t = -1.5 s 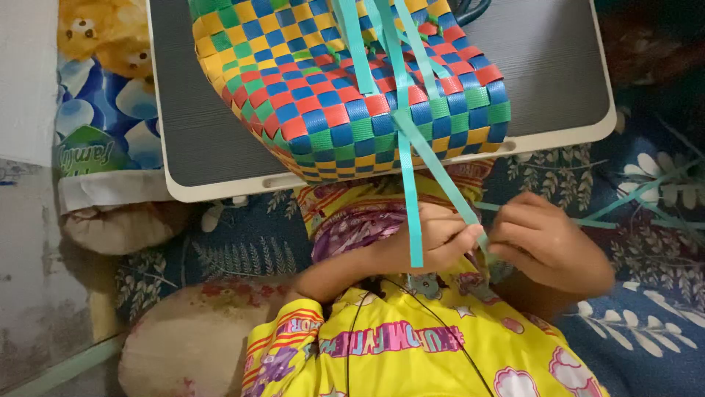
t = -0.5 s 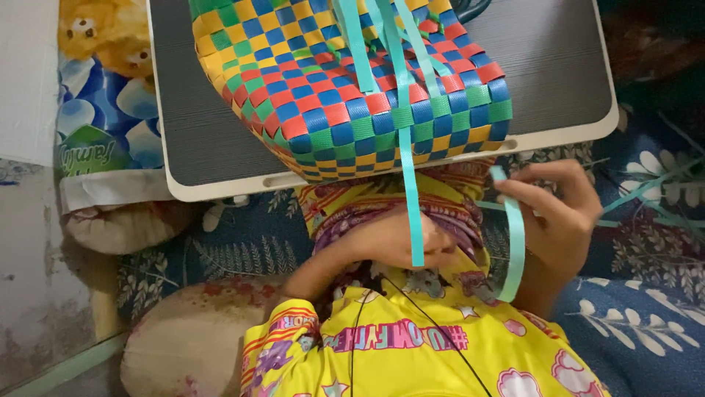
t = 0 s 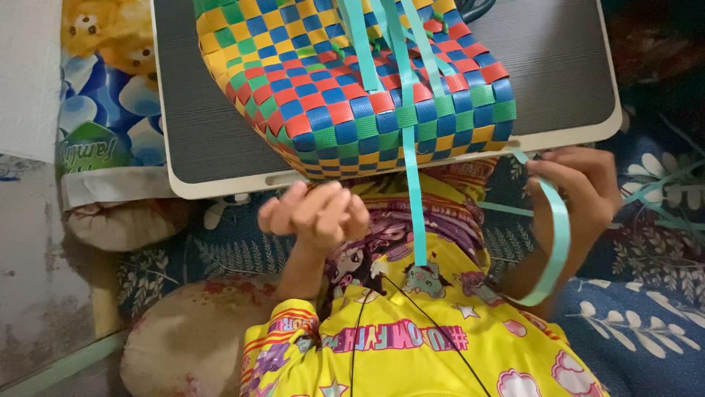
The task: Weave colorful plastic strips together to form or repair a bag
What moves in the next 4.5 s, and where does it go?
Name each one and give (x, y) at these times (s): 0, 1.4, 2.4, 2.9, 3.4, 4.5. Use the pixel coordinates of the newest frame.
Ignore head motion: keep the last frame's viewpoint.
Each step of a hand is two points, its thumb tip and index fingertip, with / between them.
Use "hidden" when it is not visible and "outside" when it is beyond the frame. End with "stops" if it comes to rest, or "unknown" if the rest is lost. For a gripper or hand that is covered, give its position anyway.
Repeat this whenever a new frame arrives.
light teal plastic strip: (561, 229) (521, 203) (503, 177) (503, 177) (496, 186) (509, 208)
left hand: (349, 203)/(343, 206) (362, 134)/(345, 109) (361, 139)/(344, 112) (358, 141)/(346, 112) (357, 145)/(346, 115) (359, 150)/(352, 122)
right hand: (527, 172)/(531, 163) (505, 173)/(520, 168) (522, 174)/(522, 180) (521, 97)/(525, 53) (510, 114)/(518, 102) (496, 142)/(503, 112)

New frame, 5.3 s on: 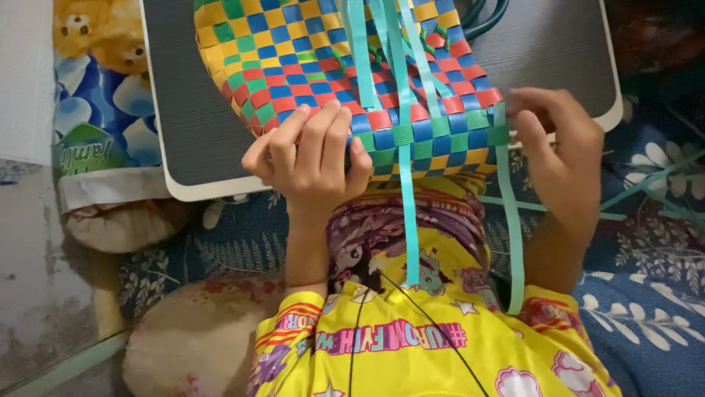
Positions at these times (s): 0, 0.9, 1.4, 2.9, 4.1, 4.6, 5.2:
multicolored woven plastic bag: (346, 85) (346, 85) (348, 84) (345, 101) (339, 105) stops
light teal plastic strip: (508, 201) (508, 201) (513, 199) (497, 231) (489, 233) stops
left hand: (351, 142)/(346, 114) (351, 143)/(346, 115) (353, 141)/(348, 113) (351, 212)/(353, 174) (353, 227)/(344, 185) (348, 224)/(345, 185) (344, 222)/(345, 183)
right hand: (522, 113)/(512, 101) (499, 106)/(515, 122) (511, 97)/(498, 123) (499, 143)/(505, 158) (479, 153)/(478, 158) (468, 143)/(481, 164) (472, 153)/(480, 168)

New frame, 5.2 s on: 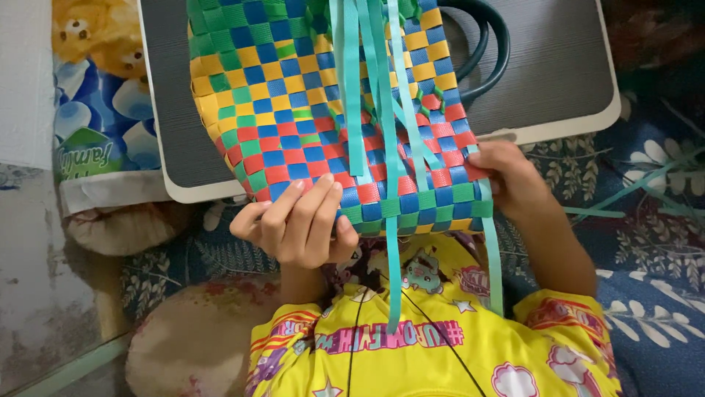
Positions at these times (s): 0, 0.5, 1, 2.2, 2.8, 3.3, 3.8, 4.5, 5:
right hand: (470, 154)/(478, 169) (487, 138)/(491, 158) (490, 153)/(490, 163) (473, 133)/(468, 161) (483, 139)/(481, 151) (478, 147)/(479, 162) (480, 130)/(472, 155) (477, 148)/(480, 166) (477, 122)/(456, 138)

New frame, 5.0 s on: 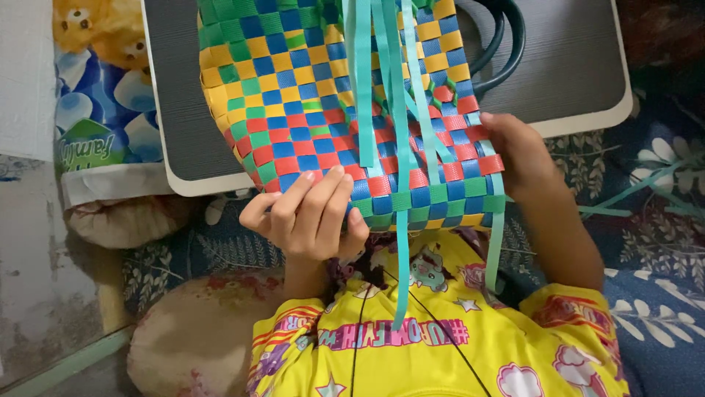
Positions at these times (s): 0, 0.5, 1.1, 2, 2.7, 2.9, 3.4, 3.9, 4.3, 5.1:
light teal plastic strip: (498, 217) (497, 216) (496, 214) (495, 190) stops
right hand: (485, 118)/(463, 134) (469, 122)/(480, 134) (476, 122)/(486, 131) (464, 111)/(465, 135) (486, 96)/(469, 112) (482, 97)/(466, 113) (472, 98)/(464, 112) (482, 91)/(468, 100) (475, 96)/(464, 96) (472, 88)/(473, 105)

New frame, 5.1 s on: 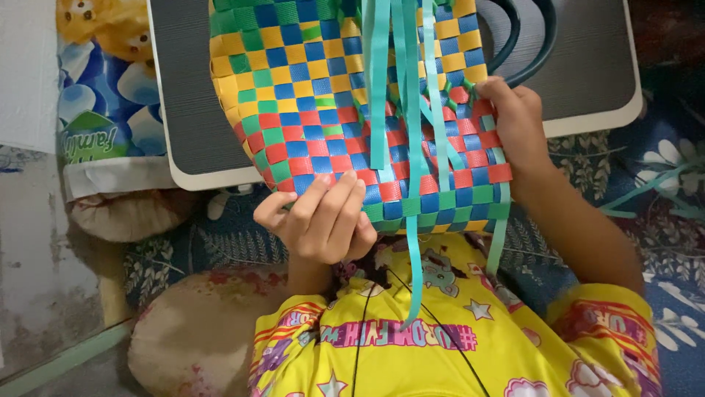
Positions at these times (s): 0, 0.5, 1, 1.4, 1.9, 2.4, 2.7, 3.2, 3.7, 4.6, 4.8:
multicolored woven plastic bag: (360, 106) (358, 106) (360, 108) (361, 111) (362, 115) (366, 116) (366, 115) (367, 117) stops
light teal plastic strip: (504, 192) (502, 188) (502, 190) (506, 198) (496, 175) (498, 176) (504, 174) (504, 173) (506, 173) (512, 173) (512, 173)
left hand: (360, 221)/(367, 184) (360, 221)/(363, 184) (365, 226)/(368, 189) (360, 231)/(366, 192) (352, 229)/(363, 192) (357, 231)/(365, 194) (352, 230)/(362, 193) (362, 231)/(369, 195) (363, 234)/(370, 195) (369, 232)/(376, 195) (369, 233)/(377, 195)
right hand: (483, 87)/(483, 104) (482, 78)/(500, 52) (482, 74)/(508, 52) (491, 105)/(511, 65) (509, 87)/(589, 49) (489, 112)/(483, 108) (485, 84)/(491, 115) (489, 60)/(485, 85) (500, 58)/(495, 71) (510, 56)/(492, 70) (506, 58)/(499, 68)

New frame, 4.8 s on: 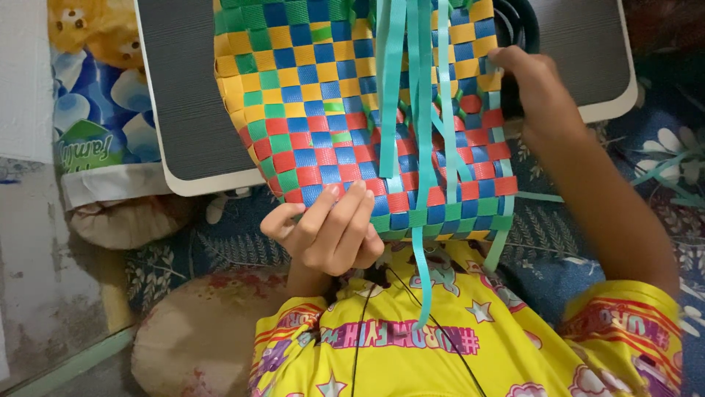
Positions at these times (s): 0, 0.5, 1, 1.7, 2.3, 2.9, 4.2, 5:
right hand: (498, 52)/(492, 62) (494, 61)/(508, 73) (486, 69)/(478, 73) (486, 65)/(483, 66) (485, 81)/(481, 63) (480, 73)/(471, 49) (473, 59)/(462, 51) (474, 39)/(472, 52)

